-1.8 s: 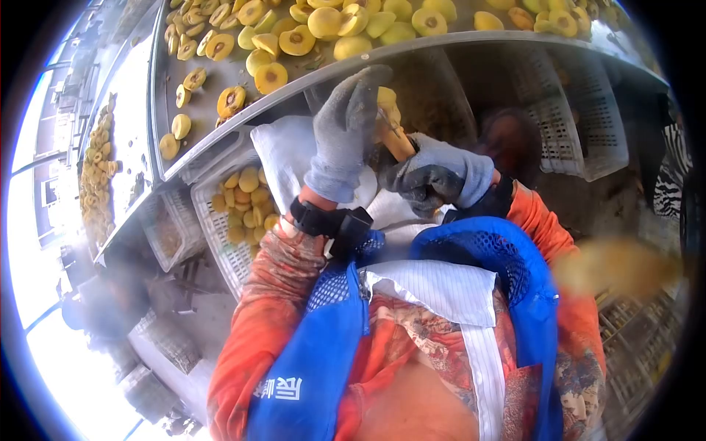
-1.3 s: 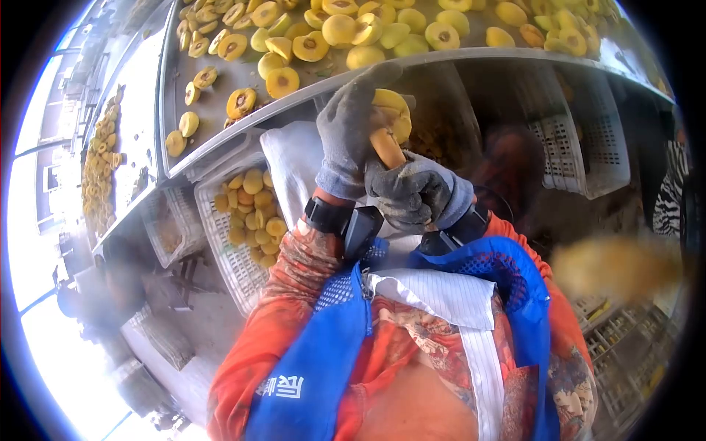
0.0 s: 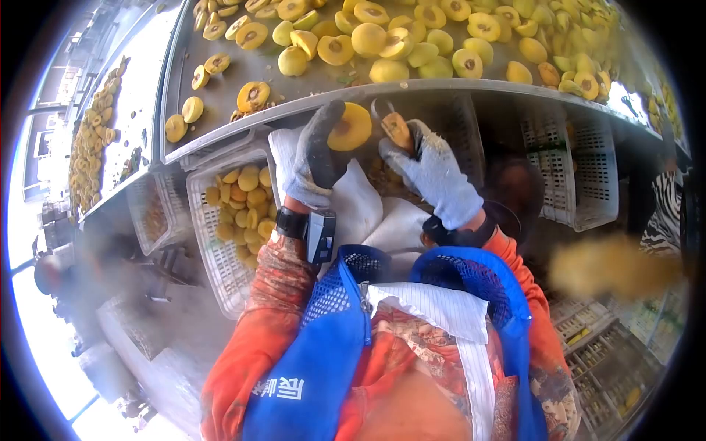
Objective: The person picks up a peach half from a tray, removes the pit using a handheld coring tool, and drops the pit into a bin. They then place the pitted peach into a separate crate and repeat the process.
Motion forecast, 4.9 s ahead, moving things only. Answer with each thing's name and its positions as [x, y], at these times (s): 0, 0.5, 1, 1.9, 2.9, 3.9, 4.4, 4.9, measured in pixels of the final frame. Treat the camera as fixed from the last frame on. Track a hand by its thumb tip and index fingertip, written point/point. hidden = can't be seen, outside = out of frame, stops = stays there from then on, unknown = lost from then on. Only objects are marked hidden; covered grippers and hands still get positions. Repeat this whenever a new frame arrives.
wooden-handled coring tool: [394, 127] [378, 155] [396, 178] [401, 158] [384, 169] [417, 160] [384, 121] [388, 153]
yellow peach half: [349, 126] [373, 128] [398, 144] hidden hidden hidden hidden hidden
orange-yellow peach half: [254, 96] [254, 96] [254, 96] [253, 80] [382, 138] hidden hidden hidden
yellow peach half: [335, 50] [335, 50] [335, 50] [335, 50] [335, 50] [342, 42] [349, 106] [376, 137]
left hand: [351, 123]/[345, 106] [350, 102]/[367, 97] [394, 116]/[405, 110] [262, 77]/[250, 61] [376, 112]/[383, 97] [350, 49]/[333, 28] [351, 115]/[335, 73] [374, 107]/[383, 102]
right hand: [378, 153]/[391, 139] [362, 179]/[373, 160] [380, 208]/[377, 200] [397, 172]/[409, 162] [380, 210]/[378, 203] [415, 177]/[425, 165] [381, 148]/[393, 123] [382, 171]/[390, 158]

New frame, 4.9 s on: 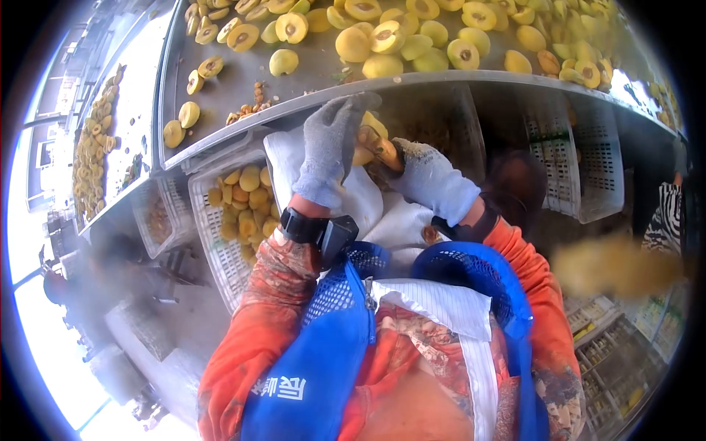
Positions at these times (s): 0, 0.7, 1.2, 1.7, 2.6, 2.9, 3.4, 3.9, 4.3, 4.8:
wooden-handled coring tool: [383, 150] [394, 158] [406, 169] [416, 175] [355, 111] [363, 118] [399, 125] [385, 122] [386, 138] [392, 157]
yellow peach half: [368, 136] [387, 129] [408, 139] [325, 138] hidden hidden hidden hidden hidden hidden
yellow peach half: [284, 62] [284, 62] [284, 62] [284, 62] [312, 85] [343, 96] [357, 115] [363, 116] [369, 117] [387, 120]
left hand: [363, 105]/[373, 99] [375, 109]/[376, 93] [402, 121]/[410, 104] [327, 125]/[329, 100] [317, 85]/[305, 62] [354, 87]/[343, 58] [354, 120]/[352, 93] [372, 113]/[367, 90] [346, 98]/[360, 88] [377, 99]/[379, 88]
right hand: [378, 169]/[385, 155] [388, 199]/[386, 199] [408, 218]/[406, 216] [421, 223]/[405, 219] [350, 128]/[362, 116] [353, 140]/[365, 122] [389, 154]/[399, 123] [370, 142]/[381, 126] [371, 162]/[381, 139] [377, 192]/[374, 190]

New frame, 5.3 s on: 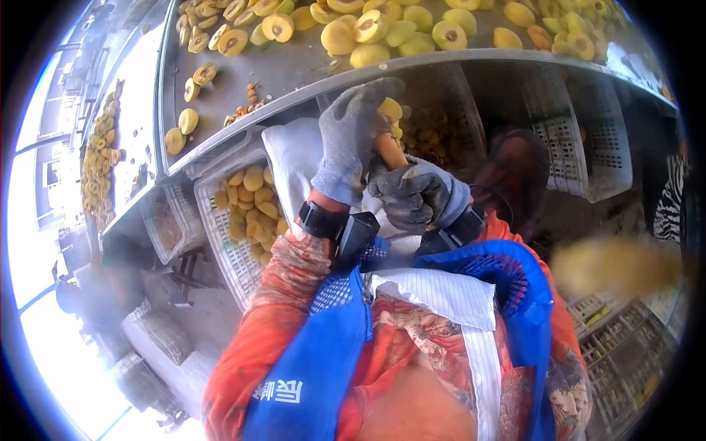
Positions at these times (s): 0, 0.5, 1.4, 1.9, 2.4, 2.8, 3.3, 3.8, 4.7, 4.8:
wooden-handled coring tool: [389, 150] [362, 161] [419, 114] [363, 98] [376, 118] [377, 126] [386, 142] [409, 141] [394, 104] [379, 92]
yellow peach half: [389, 116] [351, 132] hidden hidden hidden hidden hidden hidden hidden hidden
yellow peach half: [339, 37] [339, 37] [346, 25] [324, 80] [341, 92] [362, 103] [386, 106] [242, 163] hidden hidden
yellow peach half: [371, 26] [371, 26] [371, 26] [371, 26] [371, 26] [371, 26] [371, 26] [371, 26] [325, 53] [340, 74]
left hand: [382, 112]/[389, 87] [329, 101]/[349, 98] [351, 28]/[326, 20] [321, 69]/[324, 51] [329, 83]/[346, 72] [351, 79]/[355, 68] [378, 83]/[383, 73] [229, 134]/[225, 123] [309, 37]/[330, 29] [317, 59]/[332, 45]
right hand: [398, 181]/[383, 189] [369, 192]/[372, 199] [414, 127]/[420, 121] [351, 124]/[361, 108] [368, 147]/[377, 118] [359, 150]/[368, 138] [379, 177]/[379, 180] [413, 171]/[415, 166] [389, 128]/[404, 111] [376, 117]/[394, 101]

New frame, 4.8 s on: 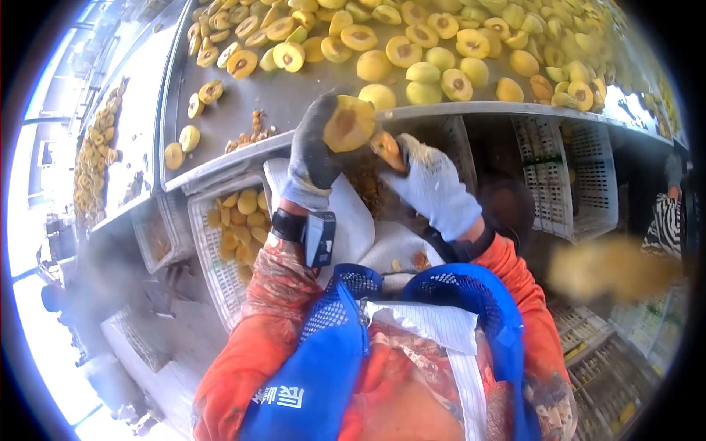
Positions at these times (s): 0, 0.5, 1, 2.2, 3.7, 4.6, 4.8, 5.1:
wooden-handled coring tool: [385, 147] [379, 185] [380, 196] [403, 201] [373, 194] [392, 208] [388, 219] [424, 188]
yellow peach half: [349, 122] [361, 172] [372, 162] [250, 265] hidden hidden hidden hidden
yellow peach half: [376, 98] [376, 98] [376, 98] [376, 98] [371, 167] [390, 165] [389, 180] [325, 158]
left hand: [329, 106]/[344, 91] [355, 142]/[359, 127] [364, 141]/[363, 122] [233, 235]/[228, 222] [358, 145]/[365, 127] [384, 157]/[392, 129] [384, 165]/[398, 143] [307, 140]/[325, 130]
right hand: [380, 171]/[397, 156] [369, 209]/[373, 200] [364, 228]/[358, 219] [398, 228]/[399, 222] [356, 222]/[360, 206] [392, 243]/[393, 246] [390, 245]/[390, 248] [418, 230]/[406, 230]

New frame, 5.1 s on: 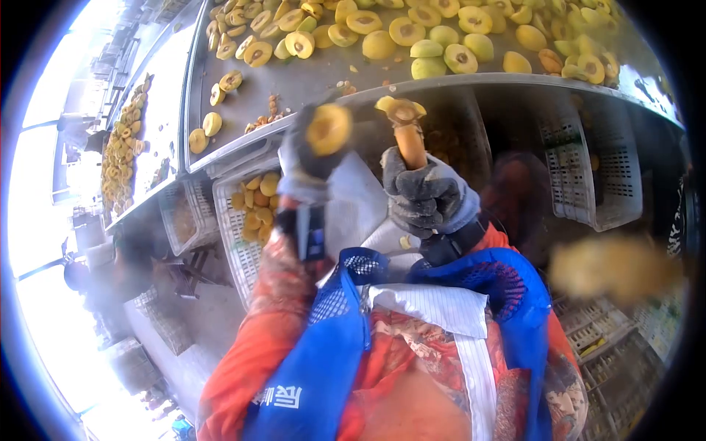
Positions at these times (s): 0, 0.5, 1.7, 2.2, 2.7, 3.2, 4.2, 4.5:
wooden-handled coring tool: [409, 141] [429, 155] [400, 132] [406, 144] [406, 162] [414, 171] [353, 115] [371, 135]
yellow peach half: [378, 45] [385, 39] [383, 108] [399, 114] [409, 130] [260, 183] hidden hidden
yellow peach half: [299, 44] [299, 44] [299, 44] [299, 44] [299, 44] [299, 44] [322, 98] [348, 107]
left hand: [309, 112]/[328, 103] [379, 55]/[372, 25] [379, 92]/[384, 81] [395, 92]/[401, 82] [403, 110]/[406, 100] [264, 178]/[253, 153] [309, 90]/[315, 77] [338, 100]/[330, 85]
right hand: [404, 182]/[396, 185] [427, 167]/[436, 160] [381, 161]/[380, 143] [392, 177]/[387, 174] [402, 196]/[394, 190] [413, 196]/[420, 186] [347, 137]/[361, 117] [356, 152]/[363, 143]

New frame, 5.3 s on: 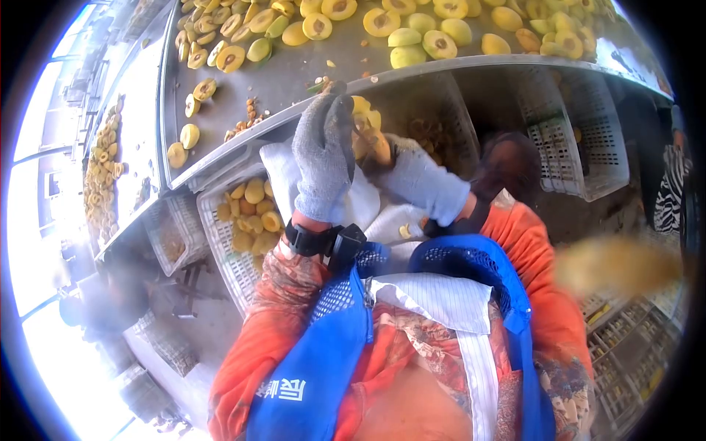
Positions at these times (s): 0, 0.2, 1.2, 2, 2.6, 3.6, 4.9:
wooden-handled coring tool: [377, 144] [381, 143] [379, 144] [382, 162] [389, 137] [389, 186] outside
yellow peach half: [363, 121] [366, 126] [360, 128] [373, 128] [389, 99] [407, 140] hidden
left hand: [347, 112]/[340, 91] [347, 122]/[344, 98] [352, 120]/[338, 95] [368, 119]/[359, 102] [376, 93]/[368, 69] [401, 120]/[412, 105] outside
right hand: [365, 171]/[364, 155] [364, 168]/[363, 151] [370, 164]/[372, 150] [372, 196]/[373, 198] [388, 190]/[380, 186] [396, 231]/[410, 227] outside

